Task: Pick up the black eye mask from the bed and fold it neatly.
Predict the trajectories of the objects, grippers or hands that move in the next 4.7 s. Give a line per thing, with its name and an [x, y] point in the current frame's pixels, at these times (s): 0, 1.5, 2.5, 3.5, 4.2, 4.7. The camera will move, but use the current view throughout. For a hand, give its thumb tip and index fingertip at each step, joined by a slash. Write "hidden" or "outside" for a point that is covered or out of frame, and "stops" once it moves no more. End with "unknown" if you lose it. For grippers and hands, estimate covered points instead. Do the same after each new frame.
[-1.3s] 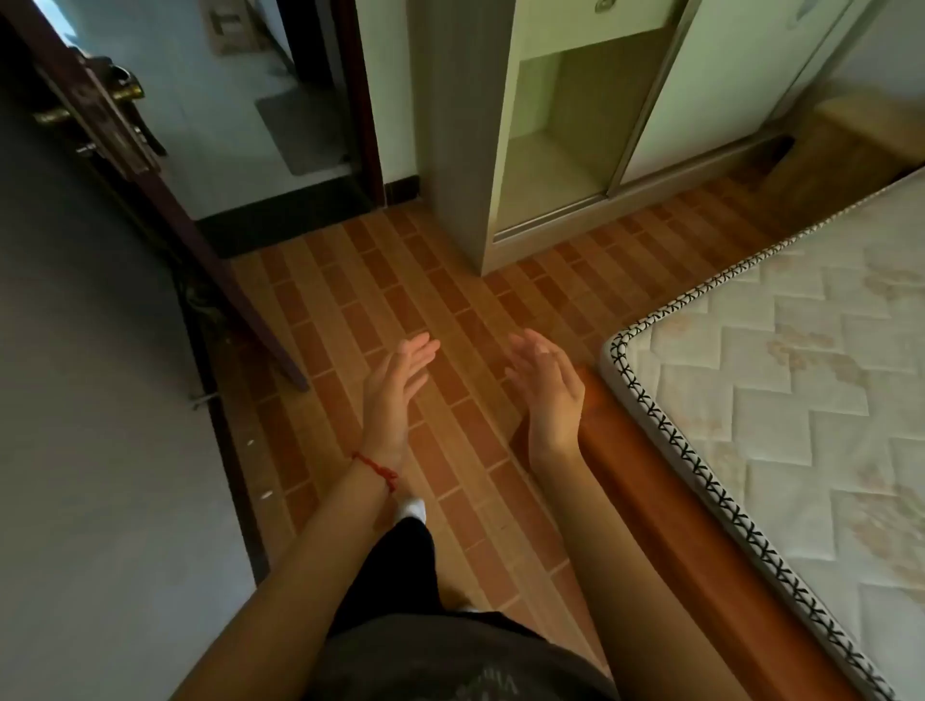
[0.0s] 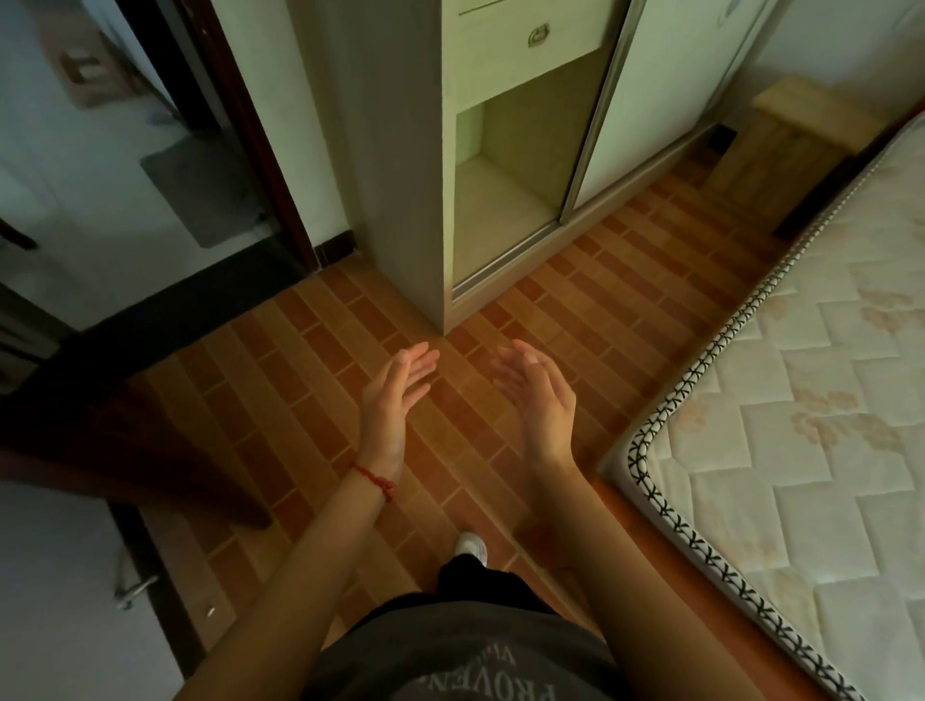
left hand: [402, 349]/[428, 342] [586, 136]/[601, 143] [750, 60]/[762, 63] [864, 9]/[875, 12] outside outside
right hand: [526, 355]/[506, 341] [658, 178]/[653, 167] [813, 100]/[808, 92] [922, 36]/[919, 28] outside outside

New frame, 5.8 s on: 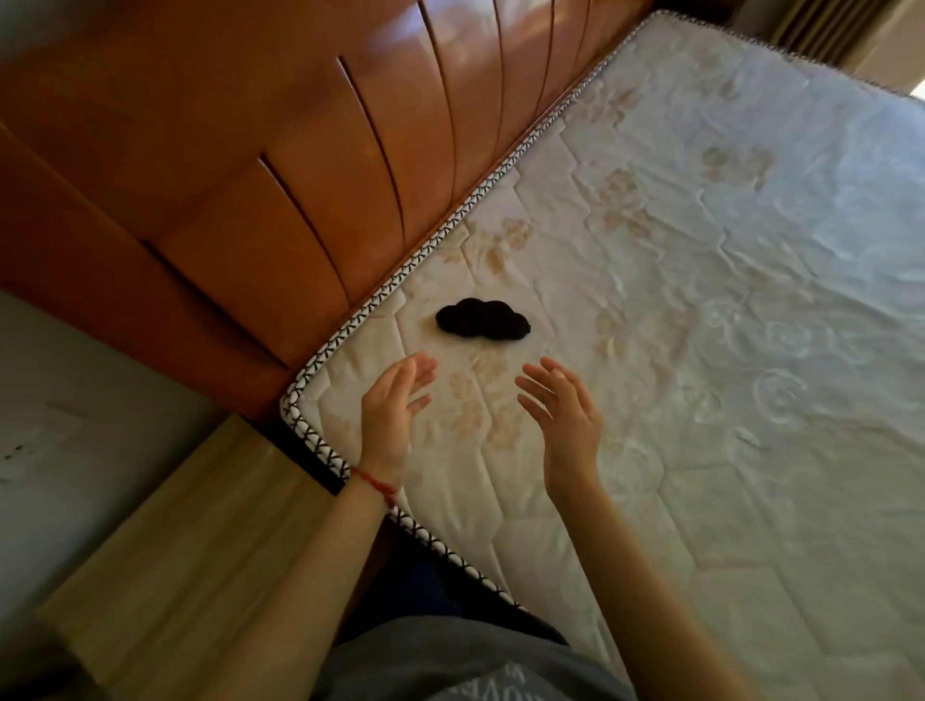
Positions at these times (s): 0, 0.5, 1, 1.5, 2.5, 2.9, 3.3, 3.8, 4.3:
black eye mask: [483, 319] [483, 319] [483, 319] [483, 319] [489, 318] [494, 316] [503, 296] [528, 244] [574, 144]
left hand: [406, 360]/[430, 352] [411, 298]/[431, 295] [435, 281]/[447, 282] [434, 290]/[442, 293] [445, 314]/[441, 309] [453, 314]/[447, 310] [458, 295]/[455, 287] [473, 243]/[470, 229] [501, 145]/[494, 132]
right hand: [551, 371]/[536, 360] [538, 331]/[529, 320] [556, 308]/[550, 300] [550, 319]/[546, 317] [522, 323]/[528, 320] [528, 326]/[534, 321] [541, 306]/[547, 301] [575, 257]/[583, 250] [639, 162]/[650, 150]

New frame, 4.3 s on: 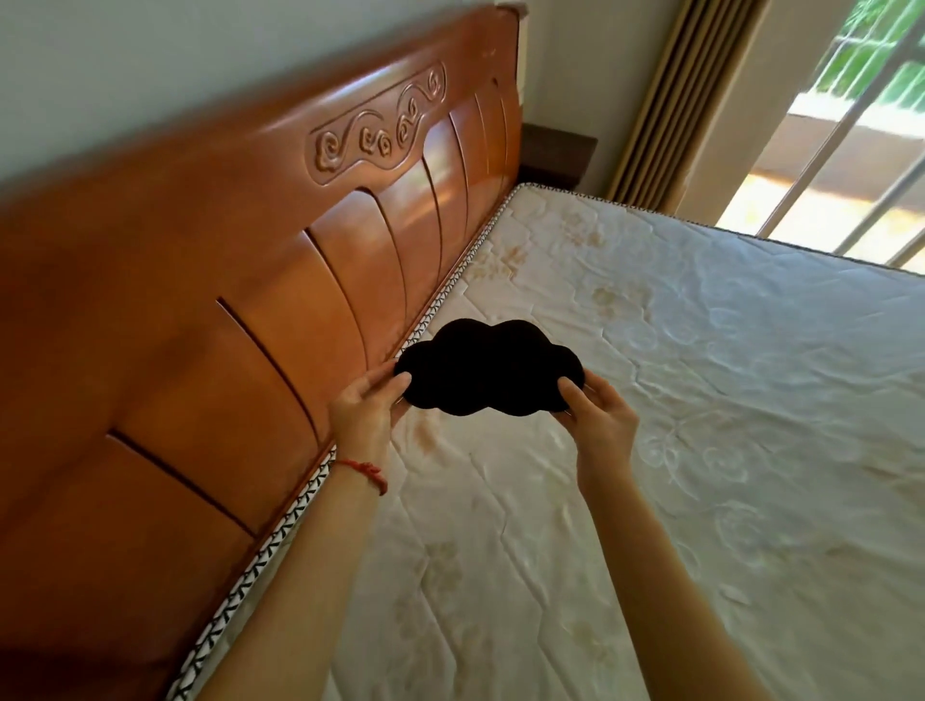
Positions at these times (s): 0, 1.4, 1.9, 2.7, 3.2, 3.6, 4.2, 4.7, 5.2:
black eye mask: [488, 367] [635, 22] outside outside outside outside [680, 169] [702, 170] [673, 7]
left hand: [410, 378]/[401, 361] [418, 59]/[398, 15] [454, 13]/outside [636, 31]/outside [651, 1]/outside outside [658, 101]/[639, 11] [676, 133]/[679, 83] outside
right hand: [559, 380]/[566, 364] [854, 60]/outside [897, 46]/outside [700, 56]/outside [697, 42]/outside [699, 64]/outside [765, 113]/outside [800, 48]/outside [784, 69]/outside

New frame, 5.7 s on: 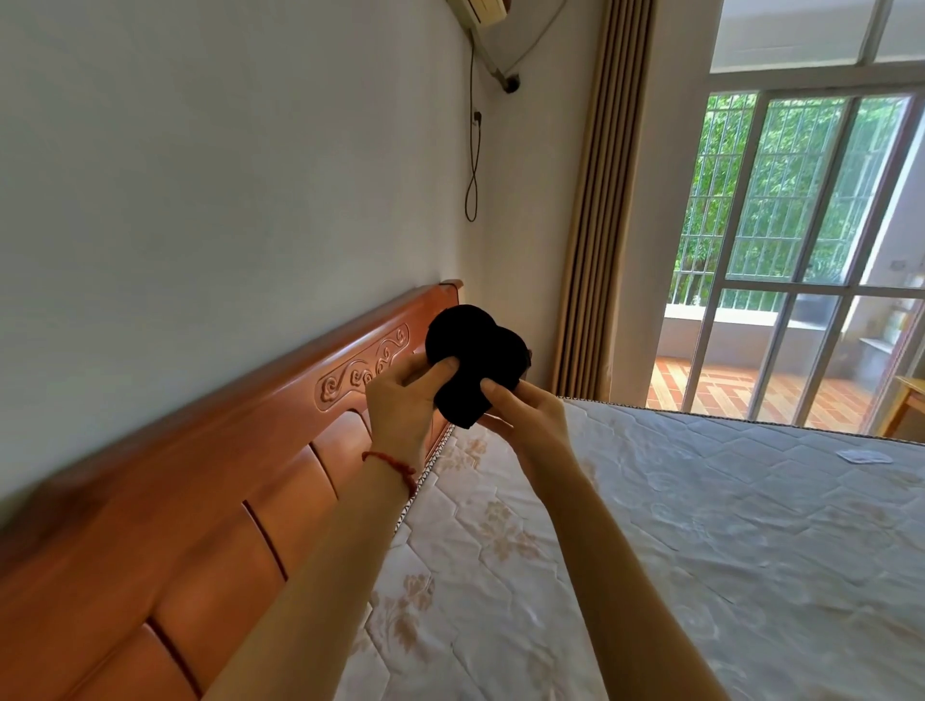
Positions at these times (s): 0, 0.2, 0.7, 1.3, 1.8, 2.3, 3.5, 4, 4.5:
black eye mask: [476, 361] [471, 363] [471, 370] [470, 382] [471, 384] [472, 399] [444, 434] [435, 415] [458, 433]
left hand: [455, 357]/[450, 344] [452, 359]/[446, 345] [450, 368]/[445, 351] [451, 380]/[448, 364] [452, 384]/[449, 368] [451, 396]/[450, 380] [441, 416]/[436, 397] [436, 398]/[416, 381] [476, 419]/[463, 393]
right hand: [480, 381]/[479, 369] [487, 381]/[479, 371] [497, 383]/[494, 366] [504, 394]/[504, 373] [514, 396]/[507, 372] [523, 390]/[520, 371] [570, 381]/[567, 372] [562, 398]/[554, 394] [479, 430]/[471, 413]

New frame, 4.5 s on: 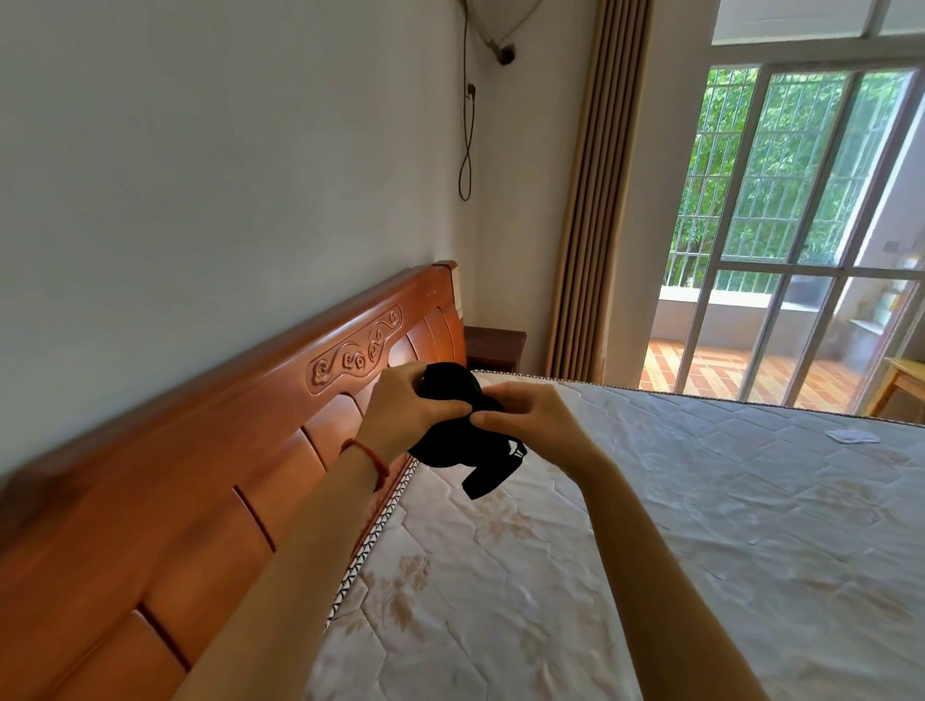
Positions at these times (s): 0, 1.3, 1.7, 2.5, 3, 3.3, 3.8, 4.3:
black eye mask: [452, 416] [466, 324] [451, 282] [421, 285] [396, 301] [394, 319] [394, 326] [440, 314]
left hand: [471, 402]/[457, 374] [465, 356]/[461, 346] [456, 310]/[452, 310] [428, 316]/[421, 315] [403, 330]/[395, 332] [400, 341]/[393, 347] [394, 343]/[386, 351] [435, 342]/[430, 334]
right hand: [474, 413]/[466, 395] [492, 374]/[497, 353] [448, 406]/[459, 393] [513, 404]/[523, 396] [514, 404]/[519, 383] [512, 410]/[506, 404] [499, 440]/[487, 436] [501, 422]/[496, 406]

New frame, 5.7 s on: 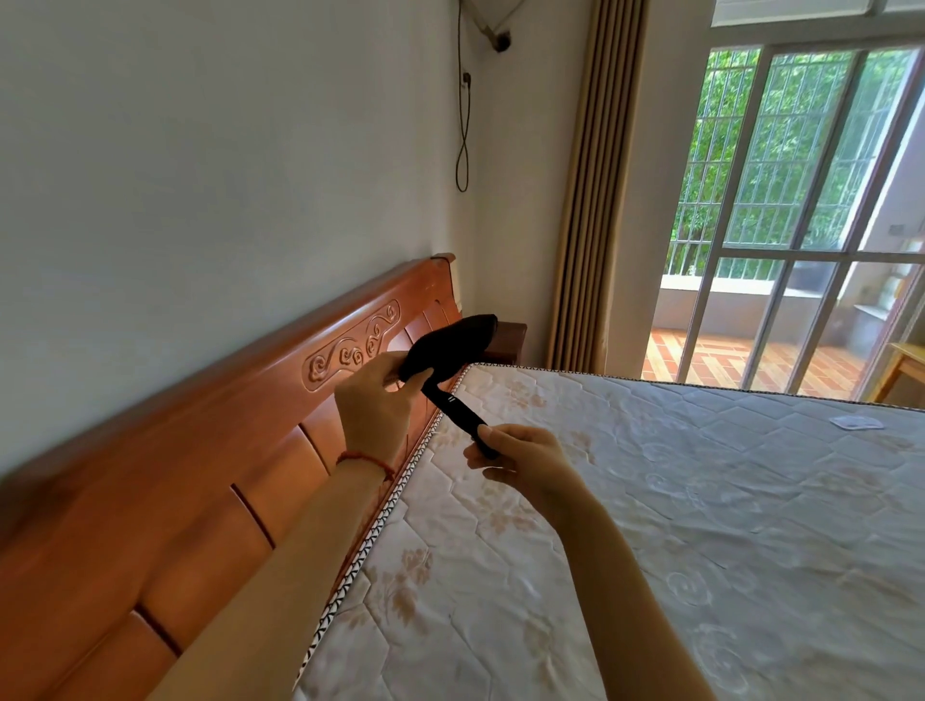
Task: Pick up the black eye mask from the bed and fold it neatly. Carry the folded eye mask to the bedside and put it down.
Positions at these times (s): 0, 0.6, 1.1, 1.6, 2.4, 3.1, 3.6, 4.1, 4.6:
black eye mask: [449, 350] [477, 391] [481, 406] [484, 417] [579, 463] outside hidden hidden hidden
left hand: [430, 366]/[419, 355] [449, 401]/[441, 385] [447, 425]/[448, 397] [446, 387]/[447, 396] [550, 452]/[549, 437] outside unknown
right hand: [477, 430]/[467, 440] [494, 408]/[483, 414] [491, 404]/[484, 420] [504, 415]/[497, 419] [606, 467]/[606, 454] outside unknown

